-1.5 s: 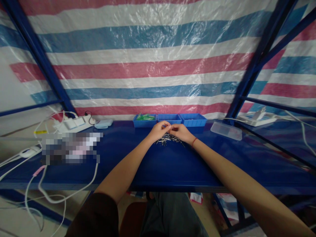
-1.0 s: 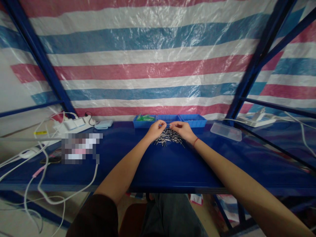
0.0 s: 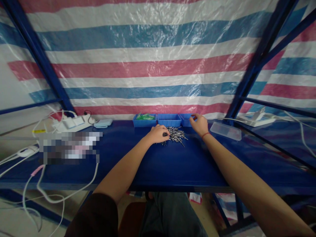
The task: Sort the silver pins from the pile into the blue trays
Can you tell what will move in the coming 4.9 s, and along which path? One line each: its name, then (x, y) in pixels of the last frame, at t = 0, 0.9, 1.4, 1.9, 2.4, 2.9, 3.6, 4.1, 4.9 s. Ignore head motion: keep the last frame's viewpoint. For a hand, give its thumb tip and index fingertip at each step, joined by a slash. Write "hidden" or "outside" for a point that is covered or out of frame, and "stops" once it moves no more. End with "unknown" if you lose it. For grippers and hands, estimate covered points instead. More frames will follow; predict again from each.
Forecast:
silver pin: hidden hidden hidden (170, 127) (170, 127) (170, 126) (190, 112) hidden hidden
left hand: (169, 137)/(170, 136) (169, 137)/(169, 138) (168, 133)/(169, 135) (170, 127)/(169, 126) (170, 125)/(169, 126) (169, 125)/(169, 125) (169, 126)/(169, 123) (168, 142)/(169, 139) (168, 130)/(169, 129)
right hand: (191, 118)/(191, 116) (179, 124)/(177, 123) (176, 126)/(174, 126) (171, 129)/(170, 131) (170, 129)/(170, 133) (171, 128)/(172, 129) (188, 113)/(188, 116) (192, 117)/(190, 118) (171, 130)/(169, 132)

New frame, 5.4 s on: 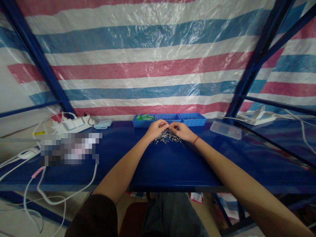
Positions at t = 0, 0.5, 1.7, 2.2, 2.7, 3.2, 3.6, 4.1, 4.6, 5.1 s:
left hand: (168, 126)/(168, 125) (168, 126)/(168, 125) (163, 143)/(162, 134) (166, 135)/(168, 136) (160, 126)/(162, 125) (162, 127)/(164, 129) (163, 124)/(165, 125) (166, 126)/(166, 126) stops
right hand: (169, 128)/(169, 131) (169, 129)/(169, 130) (191, 116)/(193, 116) (175, 126)/(174, 129) (159, 147)/(156, 144) (163, 139)/(162, 141) (167, 127)/(166, 128) stops

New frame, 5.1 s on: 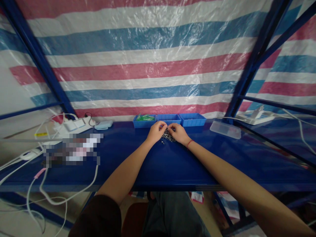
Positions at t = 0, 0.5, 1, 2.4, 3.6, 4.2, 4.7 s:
silver pin: (167, 126) (168, 124) (196, 116) hidden hidden hidden hidden
left hand: (166, 126)/(167, 126) (164, 127)/(165, 127) (157, 130)/(161, 130) (161, 138)/(163, 139) (165, 124)/(167, 123) (167, 125)/(168, 125) (164, 124)/(165, 123)
right hand: (169, 129)/(168, 130) (170, 124)/(169, 124) (195, 115)/(195, 115) (174, 127)/(172, 129) (165, 130)/(165, 134) (165, 132)/(165, 134) (168, 129)/(168, 130)

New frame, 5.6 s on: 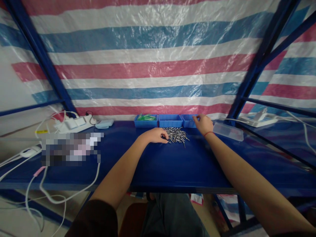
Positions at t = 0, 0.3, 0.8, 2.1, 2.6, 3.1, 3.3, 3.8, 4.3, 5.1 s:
silver pin: hidden hidden (170, 127) (169, 125) (195, 117) hidden hidden hidden hidden hidden
left hand: (167, 142)/(168, 140) (166, 140)/(166, 142) (168, 127)/(169, 124) (167, 123)/(167, 123) (168, 131)/(168, 132) (169, 136)/(170, 135) (170, 135)/(170, 136) (166, 127)/(167, 128) (169, 126)/(170, 128) (170, 127)/(170, 127)
right hand: (194, 116)/(195, 119) (186, 120)/(185, 122) (170, 131)/(171, 134) (170, 129)/(171, 131) (193, 115)/(193, 120) (188, 120)/(187, 123) (183, 122)/(182, 125) (173, 131)/(172, 130) (171, 125)/(171, 126) (172, 125)/(172, 126)

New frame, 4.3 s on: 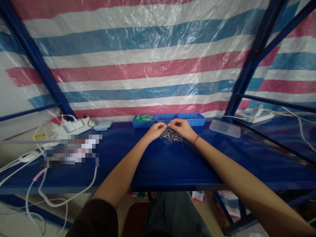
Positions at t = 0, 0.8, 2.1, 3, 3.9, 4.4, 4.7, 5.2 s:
silver pin: hidden hidden hidden (166, 134) (167, 125) (167, 124) (167, 123) (168, 121)
left hand: (166, 126)/(167, 127) (167, 126)/(167, 126) (166, 135)/(166, 133) (165, 134)/(166, 134) (166, 123)/(166, 123) stops
right hand: (168, 125)/(169, 126) (170, 124)/(169, 125) (186, 121)/(185, 125) (168, 134)/(167, 136) (167, 127)/(167, 128) (168, 126)/(167, 126) (168, 125)/(167, 125) (168, 123)/(168, 121)

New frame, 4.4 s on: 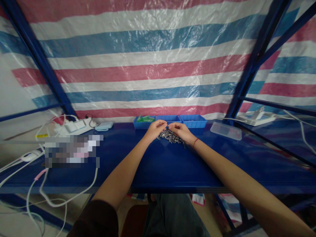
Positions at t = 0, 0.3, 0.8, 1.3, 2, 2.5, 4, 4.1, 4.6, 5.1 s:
silver pin: (168, 125) (168, 125) (170, 123) (193, 116) hidden hidden hidden hidden hidden hidden
silver pin: hidden hidden hidden hidden hidden (169, 128) (170, 124) (170, 124) (192, 114) hidden
left hand: (167, 125)/(167, 124) (167, 125)/(167, 124) (165, 126)/(166, 126) (169, 132)/(170, 134) (171, 141)/(171, 141) (168, 129)/(168, 129) (167, 127)/(168, 126) (167, 127)/(168, 126) (169, 133)/(169, 127) (168, 137)/(169, 139)
right hand: (169, 128)/(168, 128) (169, 127)/(169, 127) (169, 124)/(169, 123) (193, 117)/(191, 116) (184, 121)/(181, 119) (170, 130)/(168, 130) (171, 126)/(171, 124) (171, 126)/(170, 124) (192, 116)/(190, 115) (189, 120)/(186, 118)

